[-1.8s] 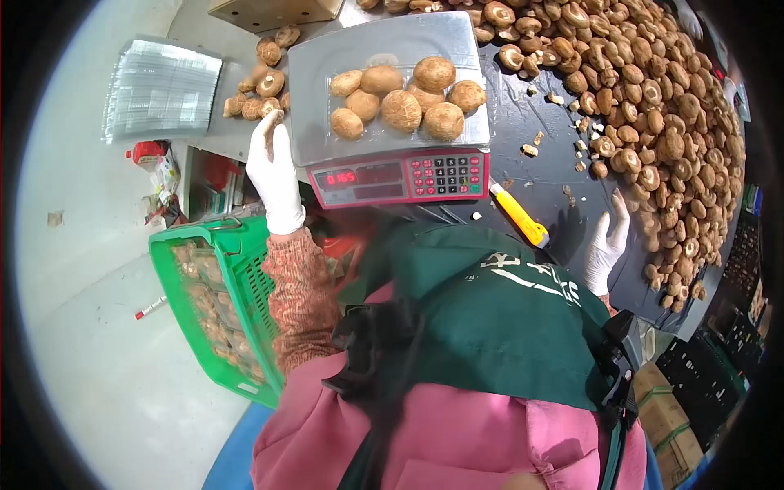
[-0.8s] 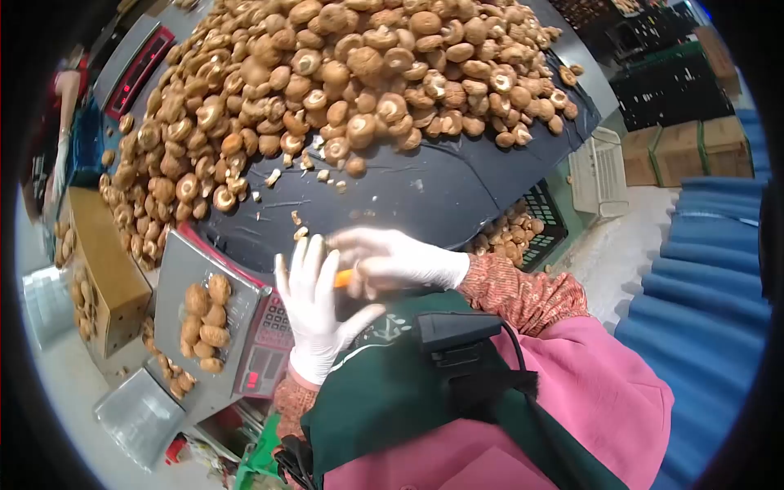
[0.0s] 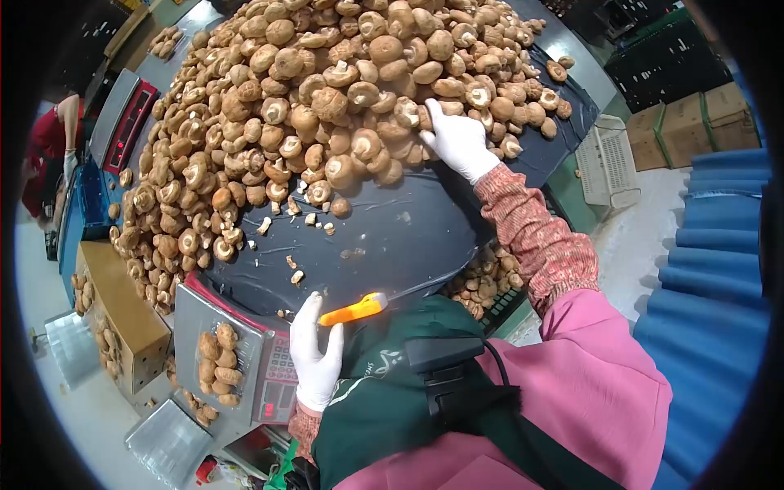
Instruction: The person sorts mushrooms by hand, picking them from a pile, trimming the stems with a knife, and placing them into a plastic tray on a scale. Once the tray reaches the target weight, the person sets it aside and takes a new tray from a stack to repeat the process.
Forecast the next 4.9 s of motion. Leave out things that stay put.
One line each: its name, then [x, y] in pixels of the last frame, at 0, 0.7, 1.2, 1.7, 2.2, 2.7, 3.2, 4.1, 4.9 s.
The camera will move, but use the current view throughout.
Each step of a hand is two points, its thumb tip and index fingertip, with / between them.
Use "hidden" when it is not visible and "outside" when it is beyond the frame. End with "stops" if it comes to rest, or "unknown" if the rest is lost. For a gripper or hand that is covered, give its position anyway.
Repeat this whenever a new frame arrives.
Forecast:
brown mushroom: [419, 118] [278, 296] hidden hidden hidden hidden hidden hidden hidden
large cracked-cap mushroom: hidden hidden [325, 107] [324, 152] [258, 290] [234, 359] stops
small brown mushroom: hidden hidden hidden hidden hidden hidden hidden [178, 404] [176, 423]
left hand: [335, 328]/[318, 298] [281, 298]/[277, 278] [177, 414]/[178, 410] [181, 376]/[157, 364] [268, 349]/[244, 329] [238, 413]/[218, 406] [149, 342]/[148, 333] [184, 402]/[176, 403] [194, 410]/[176, 403]
right hand: [423, 134]/[430, 103] [375, 232]/[366, 189] [321, 127]/[332, 91] [343, 143]/[324, 140] [274, 314]/[249, 276] [258, 369]/[227, 368] [270, 313]/[238, 289] [284, 296]/[255, 282] [273, 345]/[255, 337]

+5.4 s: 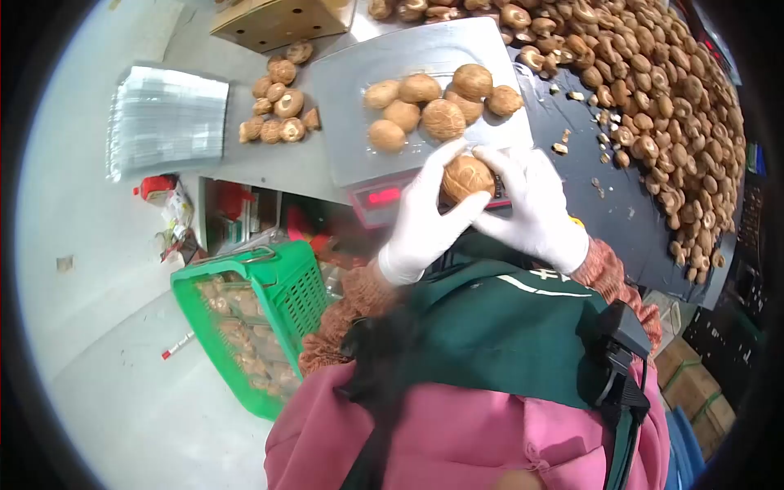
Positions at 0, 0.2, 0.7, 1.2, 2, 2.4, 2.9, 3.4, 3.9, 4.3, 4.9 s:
large cracked-cap mushroom: [467, 179] [292, 128] [313, 68] hidden hidden hidden hidden hidden hidden hidden hidden
small stemmed mushroom: hidden hidden hidden [682, 227] [667, 225] [663, 226] stops
large tan mushroom: hidden hidden hidden hidden hidden [680, 208] [669, 206] [601, 174] [494, 121] stops
left hand: [482, 199]/[456, 140] [307, 125]/[286, 110] [326, 73]/[301, 50] [543, 124]/[558, 84] [601, 183]/[622, 160] [599, 190]/[619, 168] [609, 202]/[628, 183] [592, 207]/[583, 161] [456, 152]/[440, 117] [295, 180]/[280, 159] [312, 170]/[298, 156]
right hand: [470, 210]/[477, 150] [530, 186]/[542, 135] [611, 234]/[616, 218] [673, 227]/[676, 226] [668, 229]/[677, 226] [662, 205]/[680, 199] [684, 232]/[666, 196] [606, 205]/[611, 154] [499, 150]/[519, 108] [606, 156]/[613, 138] [651, 229]/[655, 224]

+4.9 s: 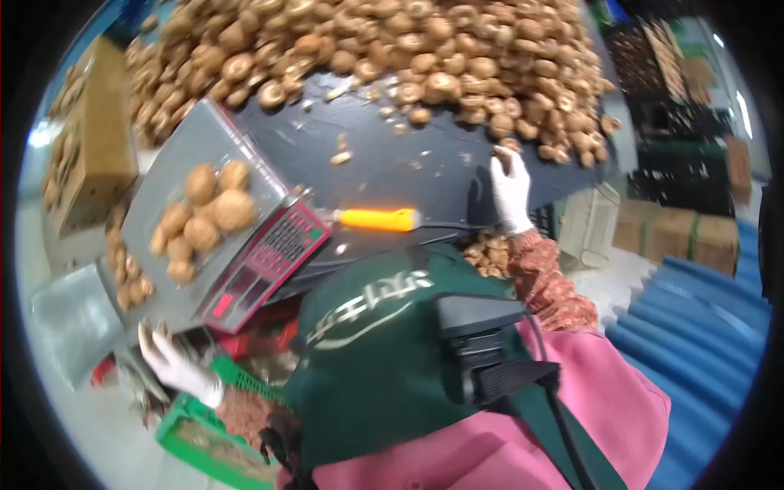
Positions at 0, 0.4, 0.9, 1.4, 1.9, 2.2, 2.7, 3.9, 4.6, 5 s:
small tan mushroom: hidden hidden hidden [544, 156] [561, 141] [547, 123] [282, 166] [201, 253] [188, 261] hidden
left hand: [152, 333]/[144, 323] [139, 302]/[126, 290] [151, 283]/[131, 271] [160, 265]/[141, 247] [174, 268]/[153, 247] [172, 297]/[154, 280] [182, 345]/[160, 337] [166, 296]/[161, 284] [200, 266]/[169, 252] [262, 255]/[226, 210]
right hand: [494, 159]/[497, 151] [519, 155]/[530, 148] [544, 147]/[548, 145] [542, 155]/[560, 149] [583, 152]/[562, 132] [578, 131]/[547, 113] [270, 207]/[258, 163] [285, 173]/[283, 160] [332, 172]/[326, 159] [460, 226]/[454, 220]

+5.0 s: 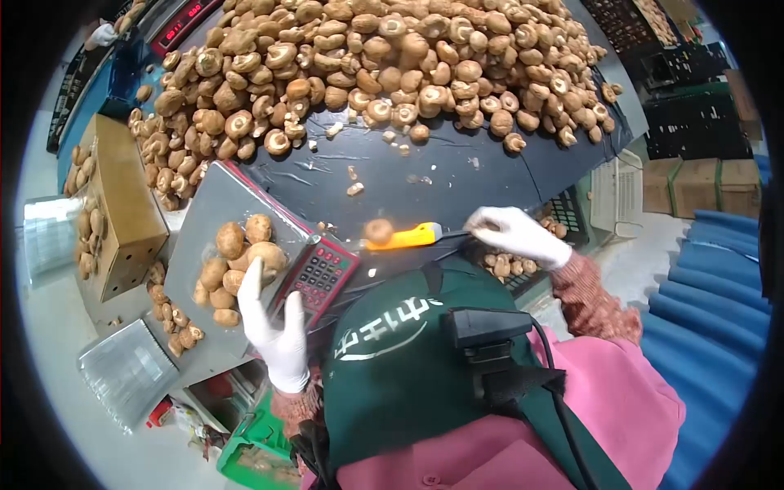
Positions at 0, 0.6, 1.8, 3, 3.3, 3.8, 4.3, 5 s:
clear plastic tray of mushrooms: [239, 269] [239, 269] [239, 269] [129, 300] [109, 281] [91, 251] stops
large tan mushroom: [266, 258] [266, 258] [266, 258] [142, 288] [116, 276] [95, 251] stops
small smooth brown mushroom: hidden [375, 107] [231, 313] [127, 336] hidden hidden hidden hidden
left hand: [295, 295]/[257, 263] [295, 309]/[269, 284] [239, 330]/[227, 331] [133, 348]/[129, 340] [106, 325]/[105, 319] [88, 293]/[91, 288] [126, 411]/[123, 415] [106, 396]/[104, 397]
right hand: [475, 235]/[470, 229] [382, 114]/[370, 94] [348, 218]/[337, 207] [134, 275]/[137, 261] [108, 268]/[112, 257] [101, 236]/[103, 228] [204, 189]/[208, 181] [329, 161]/[318, 155]

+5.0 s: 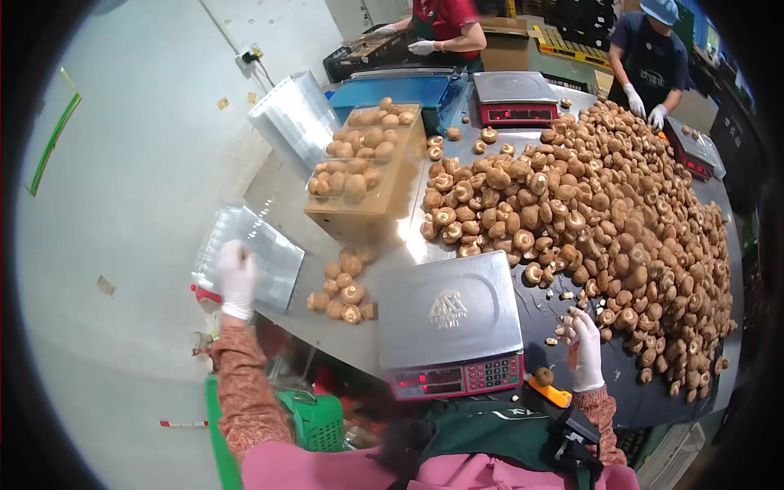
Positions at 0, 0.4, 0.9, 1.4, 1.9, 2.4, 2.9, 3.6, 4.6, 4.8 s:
empty clear plastic tray: [251, 251] [444, 123] [451, 101] [504, 243] [458, 309] [458, 309] stops
left hand: [248, 254]/[246, 252] [456, 165]/[443, 168] [454, 106]/[452, 111] [476, 300]/[466, 296] [451, 355]/[447, 350] [454, 358]/[451, 351] [453, 362]/[451, 351] [447, 361]/[449, 355] [507, 388]/[511, 378] [529, 408]/[533, 398]
right hand: [576, 317]/[569, 308] [583, 330]/[575, 321] [609, 376]/[604, 371] [586, 357]/[578, 352] [570, 356]/[561, 350] [581, 364]/[572, 358] [580, 367]/[570, 361] [576, 368]/[566, 364] stops

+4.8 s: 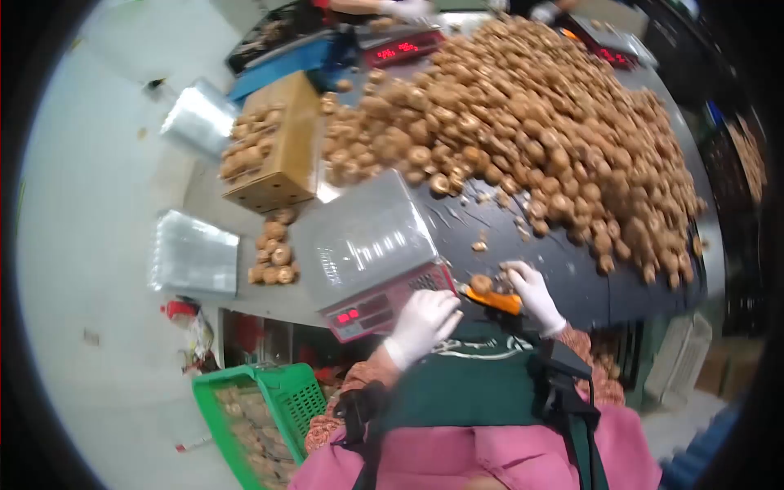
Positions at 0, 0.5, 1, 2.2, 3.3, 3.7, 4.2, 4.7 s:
medium brown mushroom: hidden hidden [563, 202] [328, 199] hidden hidden hidden hidden
large round brown mushroom: hidden hidden hidden hidden [582, 227] [528, 245] [253, 259] hidden
left hand: [458, 316]/[456, 303] [462, 316]/[466, 302] [486, 285]/[492, 270] [331, 211]/[320, 202] [471, 216]/[469, 206] [530, 250]/[526, 230] [244, 254]/[249, 251] [275, 221]/[272, 212]
right hand: [509, 271]/[499, 268] [552, 264]/[547, 258] [563, 204]/[562, 208] [563, 236]/[553, 235] [575, 244]/[592, 217] [532, 268]/[546, 230] [543, 282]/[547, 260] [529, 291]/[528, 276]

